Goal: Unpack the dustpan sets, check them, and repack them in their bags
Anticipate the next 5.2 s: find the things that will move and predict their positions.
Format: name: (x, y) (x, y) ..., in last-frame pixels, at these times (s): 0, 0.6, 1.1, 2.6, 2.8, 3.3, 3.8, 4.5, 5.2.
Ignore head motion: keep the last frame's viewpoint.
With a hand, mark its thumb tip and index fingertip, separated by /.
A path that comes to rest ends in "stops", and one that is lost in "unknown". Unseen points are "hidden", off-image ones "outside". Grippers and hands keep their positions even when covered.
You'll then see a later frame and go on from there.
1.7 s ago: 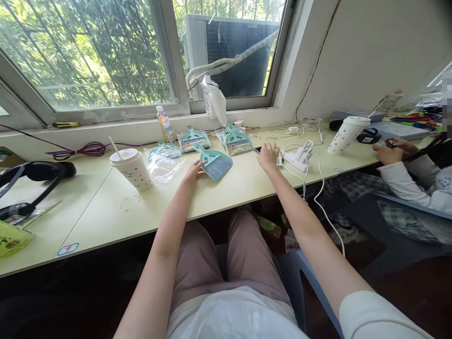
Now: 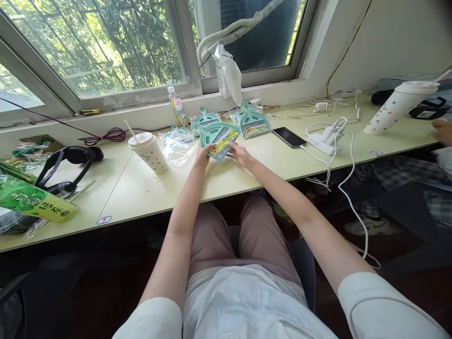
teal dustpan and brush set: (219, 138) (225, 140) (223, 142) (221, 139) (227, 135) (225, 137) (224, 138) (227, 135) (228, 134)
colorful label card: (223, 145) (231, 142) (230, 144) (227, 142) (231, 138) (229, 140) (228, 142) stops
clear plastic bag: (179, 150) (179, 150) (182, 147) (199, 126) (204, 121) (210, 123) (218, 127) (224, 126) (227, 130)
left hand: (217, 143)/(210, 135) (201, 140)/(198, 137) (193, 152)/(197, 152) (204, 146)/(194, 130) (210, 144)/(209, 136) (212, 142)/(217, 140) (218, 141)/(221, 139) (224, 141)/(227, 141) (224, 147)/(224, 144)

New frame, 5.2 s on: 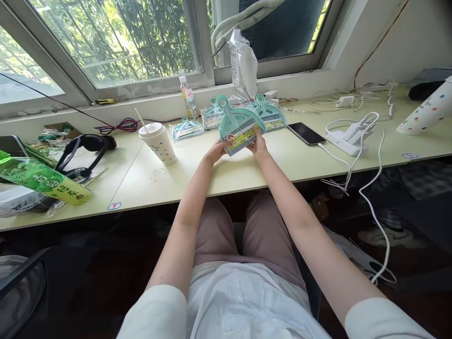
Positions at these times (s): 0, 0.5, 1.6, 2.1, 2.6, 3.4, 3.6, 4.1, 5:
teal dustpan and brush set: (239, 126) (241, 122) (239, 125) (227, 128) (223, 135) (227, 136) (232, 135) (208, 127) (185, 122)
colorful label card: (241, 137) (244, 130) (243, 133) (231, 137) (226, 139) (229, 142) (232, 140) (209, 135) (186, 128)
clear plastic bag: (238, 122) (241, 120) (239, 124) (227, 128) (223, 135) (227, 137) (232, 136) (208, 127) (185, 123)
left hand: (233, 141)/(234, 137) (241, 143)/(246, 143) (236, 141)/(236, 137) (221, 140)/(221, 134) (214, 142)/(215, 138) (219, 142)/(223, 142) (218, 137)/(222, 138) (195, 136)/(195, 136) (173, 131)/(169, 131)
right hand: (252, 126)/(249, 132) (244, 134)/(251, 130) (245, 138)/(249, 133) (248, 137)/(246, 137) (242, 133)/(241, 133) (245, 140)/(245, 132) (249, 140)/(251, 133) (223, 136)/(224, 130) (199, 128)/(199, 123)

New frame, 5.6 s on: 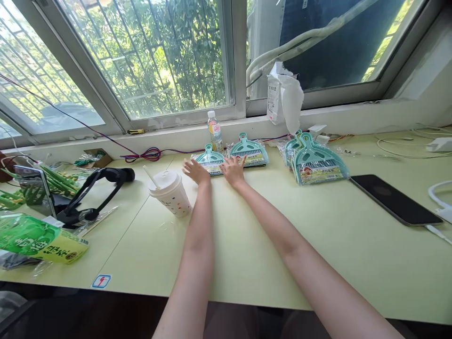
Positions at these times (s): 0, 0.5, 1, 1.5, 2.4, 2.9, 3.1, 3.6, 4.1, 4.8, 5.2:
teal dustpan: (247, 150) (247, 152) (250, 153) (249, 158) (251, 169) (255, 184) (252, 177) (262, 177) (269, 181) (260, 191) (262, 194)
small teal brush: (248, 152) (248, 154) (250, 156) (249, 160) (250, 171) (254, 185) (253, 178) (262, 177) (269, 181) (261, 189) (263, 193)
colorful label card: (251, 159) (248, 161) (251, 163) (251, 168) (252, 183) (261, 201) (261, 195) (275, 193) (285, 196) (281, 207) (285, 211)
clear plastic bag: (249, 153) (248, 155) (250, 157) (249, 161) (250, 172) (254, 187) (253, 179) (261, 178) (265, 181) (253, 184) (246, 181)
left hand: (199, 166)/(195, 158) (221, 173)/(225, 173) (221, 177)/(228, 167) (224, 171)/(225, 171) (224, 165)/(226, 167) (243, 182)/(238, 178) (241, 179)/(235, 173) (247, 186)/(247, 179) (254, 193)/(250, 190) (238, 177)/(236, 178) (238, 180)/(234, 181)
right hand: (221, 165)/(220, 166) (262, 161)/(268, 159) (269, 160)/(270, 155) (271, 164)/(272, 159) (270, 179)/(275, 169) (284, 196)/(273, 180) (272, 196)/(263, 196) (274, 188)/(278, 186) (282, 187)/(290, 183) (277, 193)/(285, 186) (278, 195)/(283, 187)

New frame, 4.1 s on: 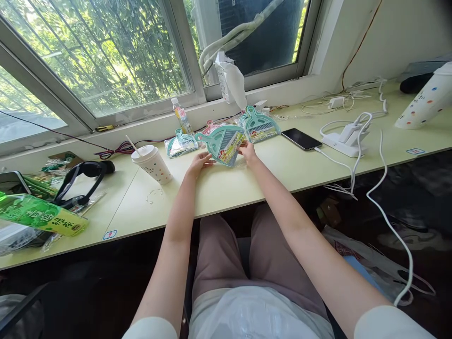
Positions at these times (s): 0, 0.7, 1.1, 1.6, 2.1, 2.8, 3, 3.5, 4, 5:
teal dustpan: (223, 143) (218, 151) (219, 152) (238, 135) (234, 139) (218, 149) (222, 154) (230, 159) (216, 156) (246, 167)
small teal brush: (225, 144) (219, 151) (221, 152) (240, 136) (235, 140) (219, 151) (223, 156) (227, 155) (235, 156) (251, 157)
colorful label card: (231, 147) (227, 152) (228, 152) (245, 139) (241, 142) (240, 140) (288, 143) (267, 149) stops
clear plastic bag: (221, 144) (214, 149) (208, 147) (184, 143) (180, 146) stops
left hand: (214, 154)/(213, 154) (202, 145)/(201, 147) (202, 147)/(200, 150) (179, 145)/(181, 147) (189, 150)/(184, 147) (206, 146)/(209, 148) (207, 146)/(214, 150) (219, 144)/(224, 153) (204, 146)/(207, 154) (222, 159)/(218, 163)
right hand: (235, 147)/(239, 143) (230, 150)/(233, 143) (230, 150)/(232, 144) (248, 141)/(252, 136) (245, 144)/(248, 136) (246, 141)/(242, 141) (287, 140)/(268, 137) (223, 150)/(226, 150) unknown

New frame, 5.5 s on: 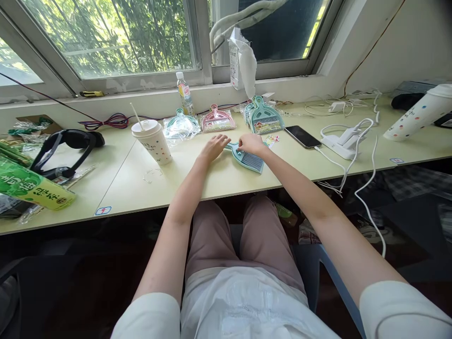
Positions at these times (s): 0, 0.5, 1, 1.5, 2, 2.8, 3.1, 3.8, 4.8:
teal dustpan: (246, 156) (248, 157) (236, 146) (223, 134) (223, 138) (230, 142) (230, 142) (227, 135) (227, 135)
small teal brush: (249, 155) (249, 158) (237, 148) (225, 136) (224, 139) (230, 143) (230, 143) (227, 136) (228, 136)
colorful label card: (271, 140) (271, 140) (271, 140) (252, 156) (245, 162) (235, 150) (234, 149) (232, 141) (234, 141)
left hand: (225, 149)/(231, 144) (225, 149)/(230, 150) (232, 138)/(234, 142) (220, 140)/(216, 128) (220, 141)/(215, 132) (227, 148)/(227, 138) (228, 151)/(228, 138) (223, 145)/(221, 134) (223, 142)/(221, 132)
right hand: (237, 151)/(239, 149) (239, 152)/(240, 149) (236, 132)/(238, 133) (256, 162)/(245, 160) (249, 171)/(243, 158) (243, 150)/(237, 147) (241, 149)/(235, 146) (239, 139)/(241, 132) (235, 142)/(238, 139)

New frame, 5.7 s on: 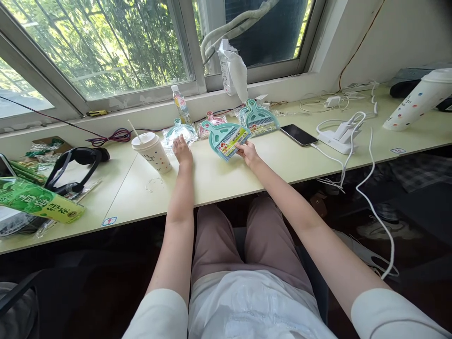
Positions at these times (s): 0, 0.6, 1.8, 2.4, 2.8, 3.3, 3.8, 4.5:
teal dustpan: (227, 138) (231, 136) (226, 149) (225, 149) (224, 149) (227, 143) (228, 138) (228, 135)
small teal brush: (227, 139) (231, 137) (227, 149) (226, 149) (226, 149) (229, 144) (229, 139) (230, 136)
clear plastic bag: (180, 137) (200, 139) (190, 139) (189, 144) (202, 132) (200, 126) (209, 120) (216, 118)
left hand: (187, 148)/(183, 135) (189, 143)/(198, 146) (194, 148)/(197, 143) (199, 152)/(200, 147) (198, 143)/(204, 139) (190, 139)/(195, 135) (205, 131)/(184, 123) (209, 132)/(215, 132)

